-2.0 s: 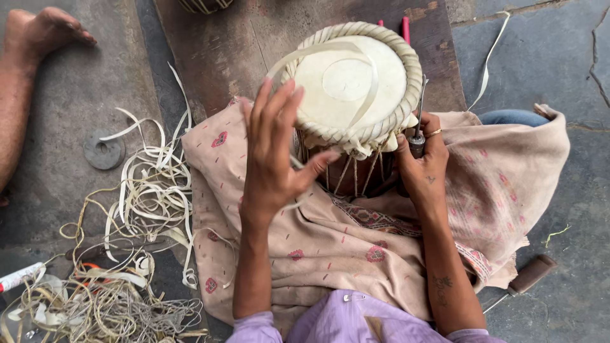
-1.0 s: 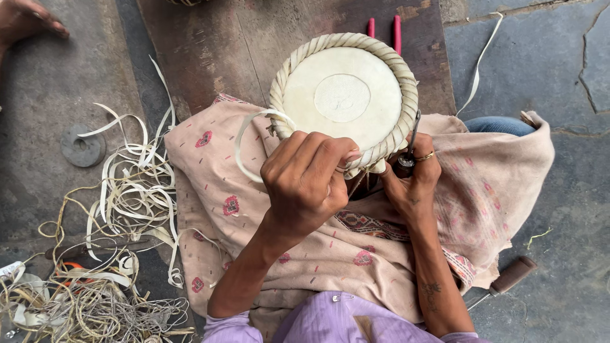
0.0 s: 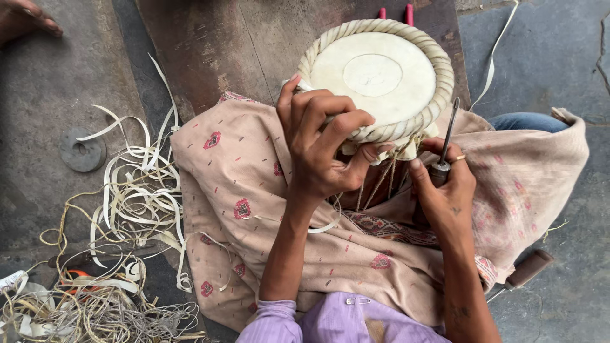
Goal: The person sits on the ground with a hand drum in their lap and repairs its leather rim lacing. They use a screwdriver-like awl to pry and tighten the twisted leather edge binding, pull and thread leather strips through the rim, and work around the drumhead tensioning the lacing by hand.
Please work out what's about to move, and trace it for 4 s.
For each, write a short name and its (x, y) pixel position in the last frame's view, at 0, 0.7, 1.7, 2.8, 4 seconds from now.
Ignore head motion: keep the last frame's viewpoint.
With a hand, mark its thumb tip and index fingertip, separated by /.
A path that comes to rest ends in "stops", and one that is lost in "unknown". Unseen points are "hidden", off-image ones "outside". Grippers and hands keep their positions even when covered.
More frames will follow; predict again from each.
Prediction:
hand drum with cream head and braided rim: (372, 100) (369, 106) (371, 105) (362, 106) (334, 99)
awl with dark wooden handle: (441, 167) (417, 225) (443, 226) (403, 229) (425, 224)
white leather lacing strip: (322, 229) (324, 231) (326, 229) (328, 231) (247, 165)
left hand: (385, 145)/(364, 124) (371, 157)/(353, 114) (384, 167)/(362, 129) (380, 162)/(362, 129) (345, 151)/(344, 125)
right hand: (418, 164)/(429, 150) (411, 252)/(429, 218) (437, 234)/(465, 218) (398, 249)/(415, 229) (430, 249)/(427, 221)

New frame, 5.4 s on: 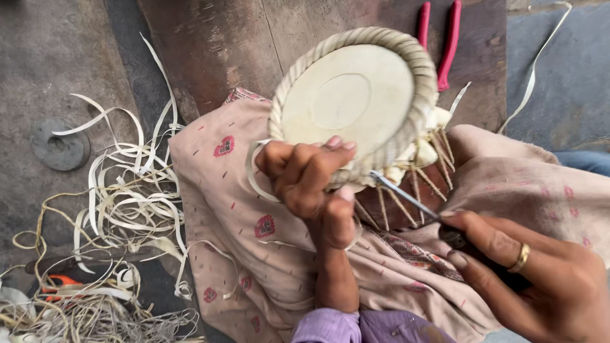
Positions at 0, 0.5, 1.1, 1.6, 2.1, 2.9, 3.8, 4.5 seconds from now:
hand drum with cream head and braided rim: (357, 118) (434, 120) (404, 126) (407, 145) (394, 159) hidden (416, 104) (424, 116)
awl with dark wooden handle: (448, 227) (535, 238) (507, 252) (470, 275) (452, 308) (505, 281) (507, 277) (497, 249)
white leather lacing strip: (252, 176) (292, 164) (288, 177) (288, 177) (288, 177) (288, 177) (296, 138) (297, 154)
left hand: (351, 189)/(350, 146) (438, 207)/(434, 164) (483, 53)/(453, 49) (498, 76)/(462, 60) (488, 91)/(459, 86) unknown
right hand: (464, 254)/(458, 210) (522, 251)/(539, 227) (503, 258)/(517, 245) (474, 288)/(467, 254) (461, 318)/(461, 290) (495, 318)/(526, 275) (509, 307)/(524, 282) (490, 271)/(506, 250)

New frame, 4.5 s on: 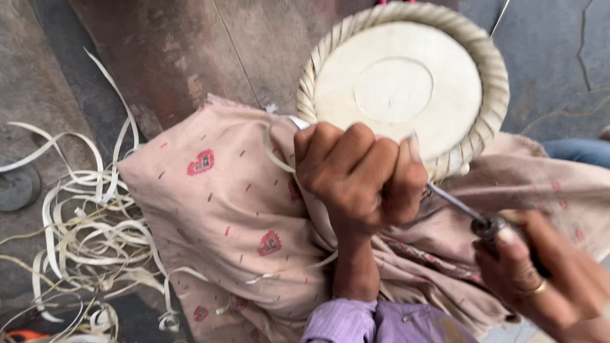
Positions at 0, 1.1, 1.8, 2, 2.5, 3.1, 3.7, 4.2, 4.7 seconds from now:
hand drum with cream head and braided rim: (400, 97) (485, 99) (419, 112) (411, 124) (418, 144) (525, 187) stops
awl with dark wooden handle: (486, 226) (466, 217) (453, 203) (447, 206) (458, 230) (493, 251) stops
white leather lacing strip: (272, 155) (308, 144) (329, 192) (347, 241) (449, 284) (442, 279) (456, 271) (487, 288) (469, 314)
left hand: (409, 147)/(388, 168) (462, 165)/(442, 151) (328, 183)/(326, 169) (369, 278)/(375, 265) outside outside (432, 326)/(429, 318) (434, 330)/(435, 308) (516, 316)/(522, 311)
right hand: (481, 249)/(495, 226) (446, 220)/(481, 221) (434, 204)/(469, 201) (433, 206)/(465, 206) (442, 228)/(471, 229) (488, 307)/outside (468, 297)/(450, 289) (536, 312)/outside (515, 313)/(499, 308)

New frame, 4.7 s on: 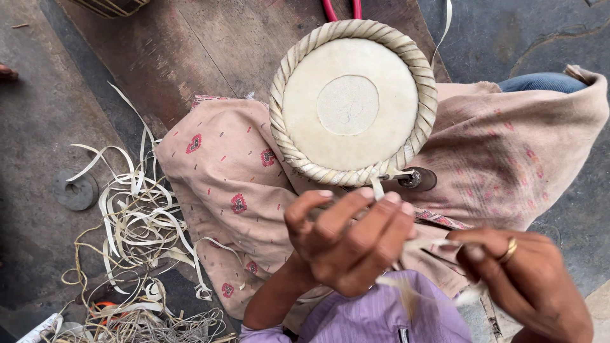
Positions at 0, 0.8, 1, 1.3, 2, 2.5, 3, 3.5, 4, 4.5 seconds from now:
white leather lacing strip: (419, 245) (375, 204) (372, 206) (370, 199) (342, 230) (340, 231) (354, 235) (349, 241) (352, 237) (342, 239)
left hand: (407, 219)/(404, 211) (341, 251)/(349, 248) (343, 295)/(353, 289) (417, 314)/(402, 279) (392, 290)/(395, 285) (388, 287)/(394, 269) (348, 173)/(374, 153) (353, 170)/(351, 158) (357, 174)/(377, 158) (361, 178)/(368, 162)
right hand: (469, 240)/(456, 239) (521, 242)/(524, 218) (488, 299)/(489, 272) (458, 317)/(448, 292) (523, 193)/(507, 230) (449, 183)/(446, 187) (409, 202)/(424, 208) (411, 195)/(423, 198) (402, 191)/(416, 194) (424, 188)/(413, 182)

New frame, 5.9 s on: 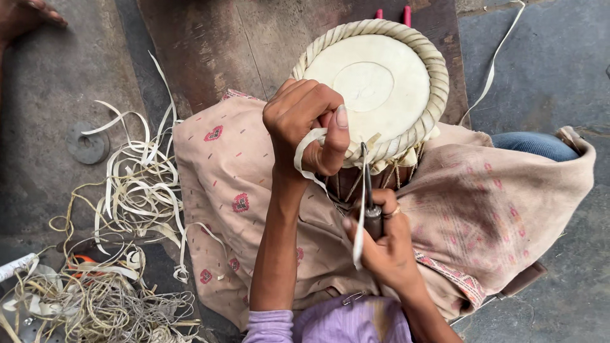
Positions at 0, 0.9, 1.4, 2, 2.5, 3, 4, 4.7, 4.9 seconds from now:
hand drum with cream head and braided rim: (370, 103) (364, 95) (352, 115) (358, 130) (366, 124) (364, 131) (391, 166) (425, 193) (422, 189)
awl with dark wooden handle: (372, 210) (426, 263) hidden hidden hidden hidden hidden hidden hidden
white leather lacing strip: (301, 157) (261, 75) (208, 38) (248, 101) (361, 151) (428, 199) (553, 287) (532, 277) (536, 279)
left hand: (341, 112)/(332, 117) (363, 91)/(339, 101) (323, 150)/(332, 144) (340, 189)/(346, 177) (304, 185)/(316, 177) (352, 204)/(339, 190) (381, 209)/(383, 204) (400, 254)/(419, 236) (387, 262)/(404, 250)
right hand: (349, 232)/(360, 215) (415, 270)/(421, 258) (516, 246)/(519, 246) (410, 174)/(415, 174) (460, 216)/(463, 224) (507, 253)/(507, 261) (426, 222)/(430, 233) (452, 253)/(434, 257) (447, 254)/(443, 263)

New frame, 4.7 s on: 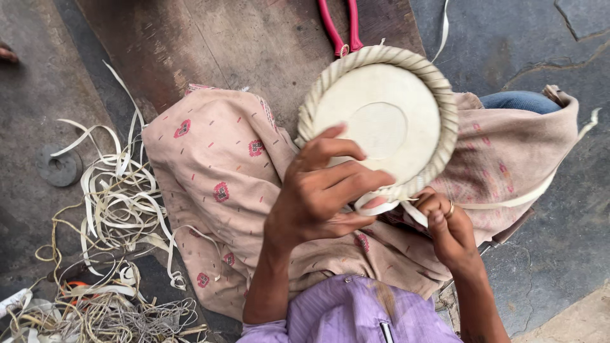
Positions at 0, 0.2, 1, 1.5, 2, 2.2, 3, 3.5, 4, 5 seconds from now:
white leather lacing strip: (505, 203) (509, 203) (510, 199) (514, 199) (505, 200) (410, 216) (412, 216) (411, 208) (389, 217) (386, 205)
left hand: (376, 204)/(387, 180) (365, 214)/(376, 196) (386, 224)/(385, 223) (386, 216)/(364, 213) (389, 213)/(380, 206) (395, 209)/(386, 200) (385, 218)/(390, 218) (379, 214)/(372, 210) (372, 230)/(376, 213) (375, 218)/(380, 206)
right hand: (433, 202)/(419, 211) (428, 203)/(427, 214) (387, 213)/(402, 221) (388, 215)/(401, 224) (396, 218)/(421, 221) (400, 220)/(415, 214) (397, 217)/(423, 220) (402, 212)/(426, 209) (390, 209)/(428, 203) (392, 211)/(399, 213)

